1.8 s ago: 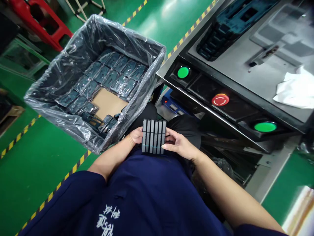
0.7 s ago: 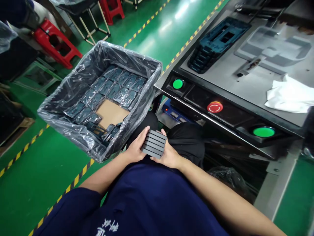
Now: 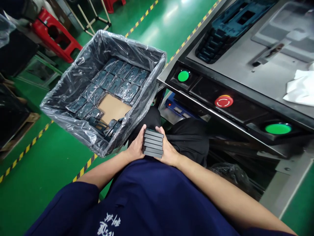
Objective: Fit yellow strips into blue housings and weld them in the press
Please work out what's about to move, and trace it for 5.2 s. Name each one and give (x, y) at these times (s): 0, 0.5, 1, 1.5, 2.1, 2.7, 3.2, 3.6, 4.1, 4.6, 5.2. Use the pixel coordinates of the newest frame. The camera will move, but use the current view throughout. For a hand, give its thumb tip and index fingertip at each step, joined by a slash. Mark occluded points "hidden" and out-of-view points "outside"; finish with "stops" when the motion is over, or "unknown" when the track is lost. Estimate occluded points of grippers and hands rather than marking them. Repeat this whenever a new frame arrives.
stack of dark blue housings: (153, 143) (155, 143) (153, 146) (153, 147) (152, 147) (152, 144) (151, 140) (156, 134) (164, 131) (170, 122) (172, 121)
left hand: (150, 152)/(145, 129) (149, 149)/(146, 129) (151, 151)/(148, 131) (149, 151)/(147, 132) (150, 151)/(147, 132) (150, 153)/(147, 132) (152, 151)/(144, 126) (158, 143)/(144, 123) (166, 139)/(150, 116) (170, 132)/(156, 106) (169, 131)/(155, 105)
right hand: (149, 157)/(161, 125) (151, 156)/(159, 124) (159, 161)/(157, 127) (154, 146)/(153, 130) (158, 145)/(155, 130) (147, 157)/(153, 129) (149, 153)/(155, 124) (154, 148)/(158, 118) (183, 119)/(169, 115) (187, 112)/(175, 107) (200, 109)/(181, 108)

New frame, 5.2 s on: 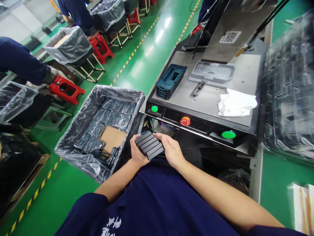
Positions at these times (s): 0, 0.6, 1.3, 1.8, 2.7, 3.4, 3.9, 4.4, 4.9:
left hand: (154, 152)/(136, 136) (153, 153)/(137, 136) (150, 151)/(137, 135) (148, 153)/(150, 130) (145, 157)/(136, 129) (145, 157)/(136, 130) (147, 157)/(138, 129) (146, 157)/(138, 131) (146, 157)/(138, 132)
right hand: (162, 135)/(154, 135) (160, 136)/(154, 135) (159, 139)/(154, 131) (154, 156)/(151, 130) unknown

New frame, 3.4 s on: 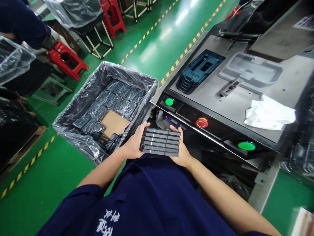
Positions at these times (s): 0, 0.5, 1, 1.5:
right hand: (162, 151)/(162, 133) (161, 151)/(159, 140) (162, 150)/(163, 133) (162, 150)/(170, 129)

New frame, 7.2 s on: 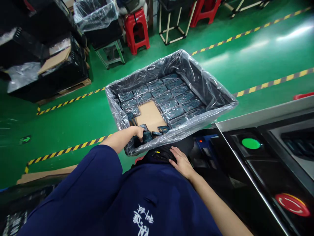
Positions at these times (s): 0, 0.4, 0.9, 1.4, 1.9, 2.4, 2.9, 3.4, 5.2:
bunch of dark blue housings: (146, 135) (144, 127) (159, 120) (194, 161) (197, 165) (213, 164) (202, 154) (202, 161) (203, 173)
left hand: (141, 144)/(144, 134) (144, 129)/(142, 123) (157, 123)/(158, 121) (198, 166)/(198, 146) (193, 158)/(195, 157) (190, 149)/(186, 148) (193, 139)/(205, 150) (200, 148)/(200, 153) (204, 165)/(208, 161)
right hand: (170, 159)/(169, 150) (171, 160)/(169, 150) (184, 149)/(181, 141) (200, 164)/(201, 150) (205, 170)/(207, 160) (227, 175)/(232, 165) (198, 171)/(200, 158) (221, 175)/(227, 162) (204, 168)/(220, 158)

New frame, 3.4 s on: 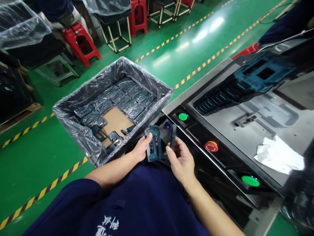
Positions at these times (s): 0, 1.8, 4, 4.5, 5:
bunch of dark blue housings: (156, 143) (159, 152) (164, 155) (163, 155) (165, 157)
dark blue plastic housing: (130, 130) (130, 130) (120, 125) stops
left hand: (152, 133)/(156, 137) (155, 146)/(161, 141) (117, 121)/(120, 118) unknown
right hand: (166, 147)/(169, 136) (157, 148)/(169, 135) (158, 151)/(165, 143) stops

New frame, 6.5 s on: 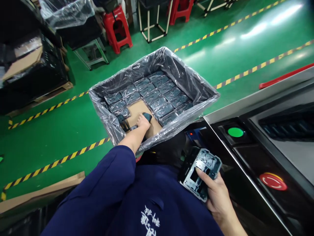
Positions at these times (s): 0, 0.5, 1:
dark blue plastic housing: (139, 120) (132, 116) (125, 120)

